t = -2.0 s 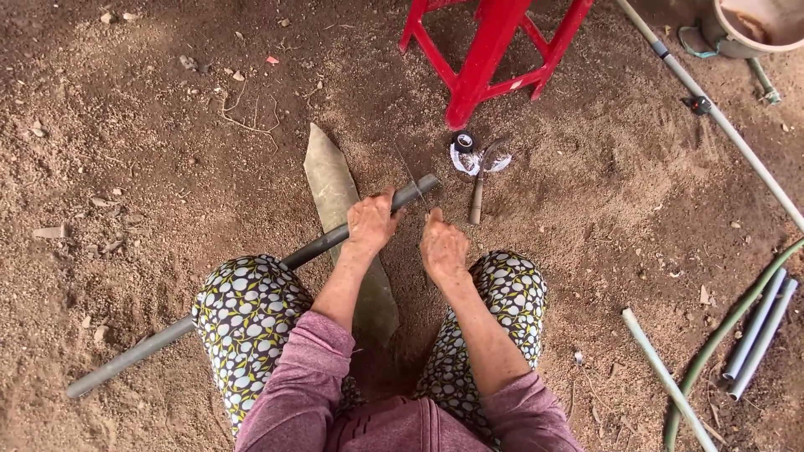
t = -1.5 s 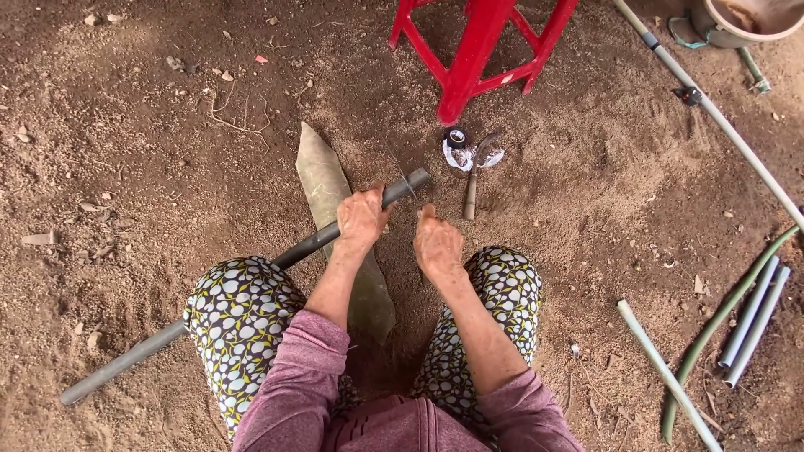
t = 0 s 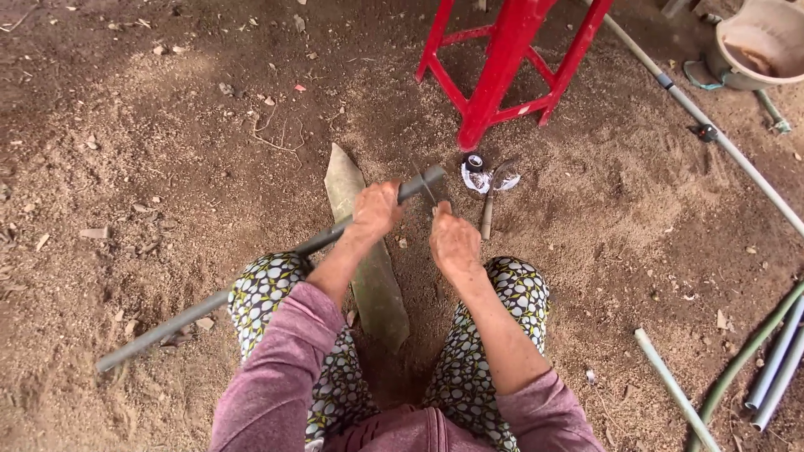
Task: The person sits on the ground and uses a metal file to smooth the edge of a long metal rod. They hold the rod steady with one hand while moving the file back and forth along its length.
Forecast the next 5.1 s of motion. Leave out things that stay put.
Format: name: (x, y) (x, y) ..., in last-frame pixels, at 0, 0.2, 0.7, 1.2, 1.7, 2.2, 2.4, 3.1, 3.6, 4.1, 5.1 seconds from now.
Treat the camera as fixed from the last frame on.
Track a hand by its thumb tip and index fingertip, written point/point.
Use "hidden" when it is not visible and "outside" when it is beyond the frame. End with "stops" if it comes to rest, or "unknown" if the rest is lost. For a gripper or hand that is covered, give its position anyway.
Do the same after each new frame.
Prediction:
long gray pipe: (299, 251) (284, 253) (268, 252) (272, 252) (270, 249) (280, 248) (277, 246) (283, 246) (287, 250) (294, 246) (294, 246)
hacksaw blade: (423, 181) (417, 176) (411, 160) (410, 160) (393, 147) (407, 169) (404, 164) (411, 169) (418, 173) stops
left hand: (402, 199)/(393, 193) (394, 191)/(383, 183) (387, 176)/(377, 164) (391, 175)/(374, 167) (383, 181)/(365, 166) (383, 186)/(367, 175) (381, 183)/(367, 176) (397, 176)/(388, 176) (398, 186)/(386, 182) (394, 190)/(388, 181) (391, 192)/(384, 181)
right hand: (446, 211)/(440, 221) (441, 205)/(436, 216) (445, 212)/(439, 216) (432, 196)/(427, 200) (427, 198)/(426, 214) (422, 196)/(426, 214) (421, 196)/(423, 217) (435, 197)/(432, 204) (438, 200)/(438, 204) (435, 204)/(432, 206) (431, 194)/(427, 217)

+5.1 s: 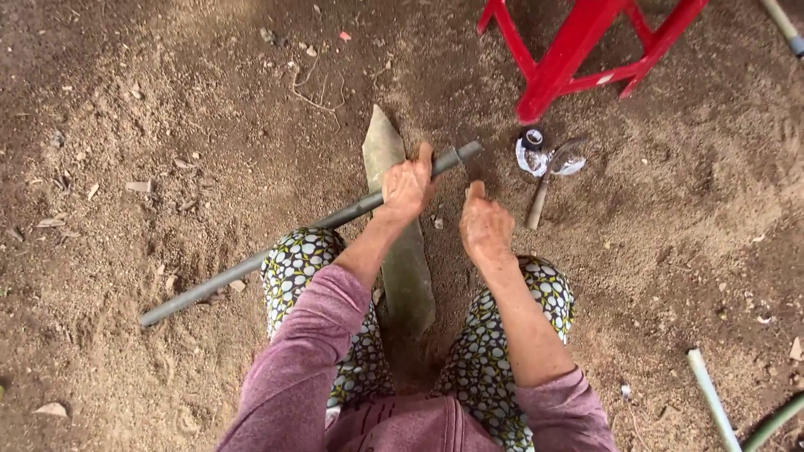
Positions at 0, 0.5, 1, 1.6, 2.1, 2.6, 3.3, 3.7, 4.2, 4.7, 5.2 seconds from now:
long gray pipe: (327, 223) (341, 225) (326, 218) (334, 220) (336, 227) (329, 228) (320, 227) (314, 221) (307, 223) (298, 230) (284, 231)
hacksaw blade: (460, 158) (462, 166) (455, 164) (460, 162) (466, 164) (454, 158) (459, 167) (455, 159) (440, 160) (428, 158) (419, 164)
left hand: (433, 172)/(426, 160) (439, 177)/(431, 173) (426, 154)/(417, 162) (441, 176)/(434, 174) (456, 190)/(444, 178) (431, 172)/(420, 170) (427, 178)/(420, 175) (416, 171)/(410, 172) (413, 178)/(402, 171) (398, 178)/(393, 172) (390, 179)/(387, 172)
right hand: (477, 181)/(470, 205) (476, 194)/(476, 203) (476, 202)/(473, 213) (474, 193)/(472, 196) (482, 192)/(479, 198) (476, 197)/(471, 206) (472, 192)/(471, 198) (468, 191)/(465, 198) (462, 196)/(460, 204) (443, 189)/(443, 192) (440, 199)/(440, 201)

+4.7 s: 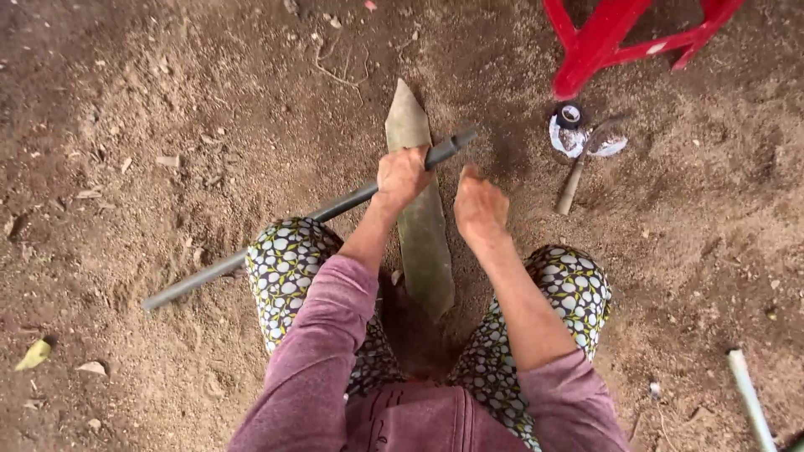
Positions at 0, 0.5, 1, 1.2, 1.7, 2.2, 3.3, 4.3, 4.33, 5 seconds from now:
long gray pipe: (323, 213) (309, 214) (319, 212) (308, 207) (322, 219) (300, 209) (298, 201) (304, 205) stops
hacksaw blade: (455, 144) (446, 150) (454, 143) (449, 139) (439, 142) (437, 141) (447, 136) (452, 141) stops
left hand: (424, 164)/(420, 157) (416, 164)/(414, 156) (422, 169)/(415, 165) (422, 163)/(406, 158) (421, 162)/(410, 160) (410, 149)/(403, 141) (408, 144)/(406, 141) (408, 146)/(410, 147) (410, 150)/(411, 151) (413, 153)/(416, 147)

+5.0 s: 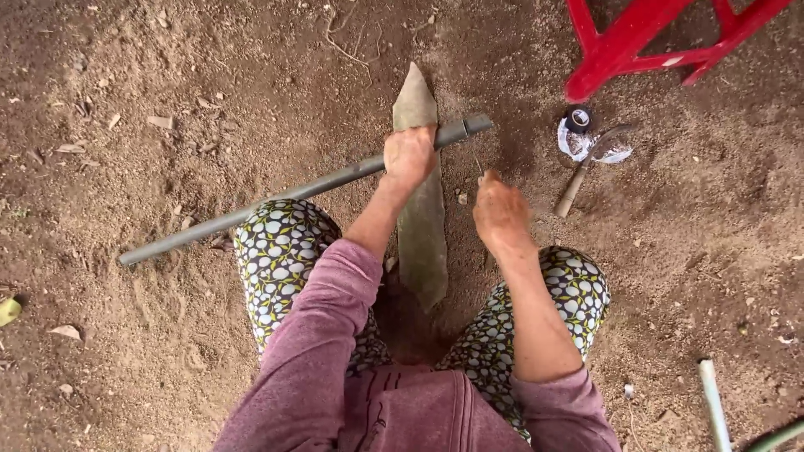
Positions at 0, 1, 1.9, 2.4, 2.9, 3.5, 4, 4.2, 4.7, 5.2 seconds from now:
long gray pipe: (309, 188) (327, 208) (317, 204) (333, 212) (326, 207) (321, 209) (322, 209) (322, 210) (317, 222) (315, 222)
hacksaw blade: (470, 141) (470, 150) (458, 163) (473, 161) (465, 164) (466, 159) (574, 141) (569, 118) (523, 88) (514, 91)
left hand: (427, 146)/(430, 141) (437, 172)/(427, 162) (421, 161)/(417, 163) (435, 172)/(429, 168) (433, 172)/(422, 165) (428, 171)/(420, 164) (436, 175)/(431, 159) (443, 182)/(433, 162) (442, 193)/(434, 174) (439, 191)/(431, 178)
right hand: (489, 188)/(486, 187) (486, 187)/(480, 191) (477, 204)/(477, 209) (486, 193)/(486, 198) (486, 212)/(486, 212) (498, 219)/(489, 223) (550, 183)/(529, 176) (539, 183)/(519, 177) (499, 162)/(493, 163) (491, 163)/(489, 161)

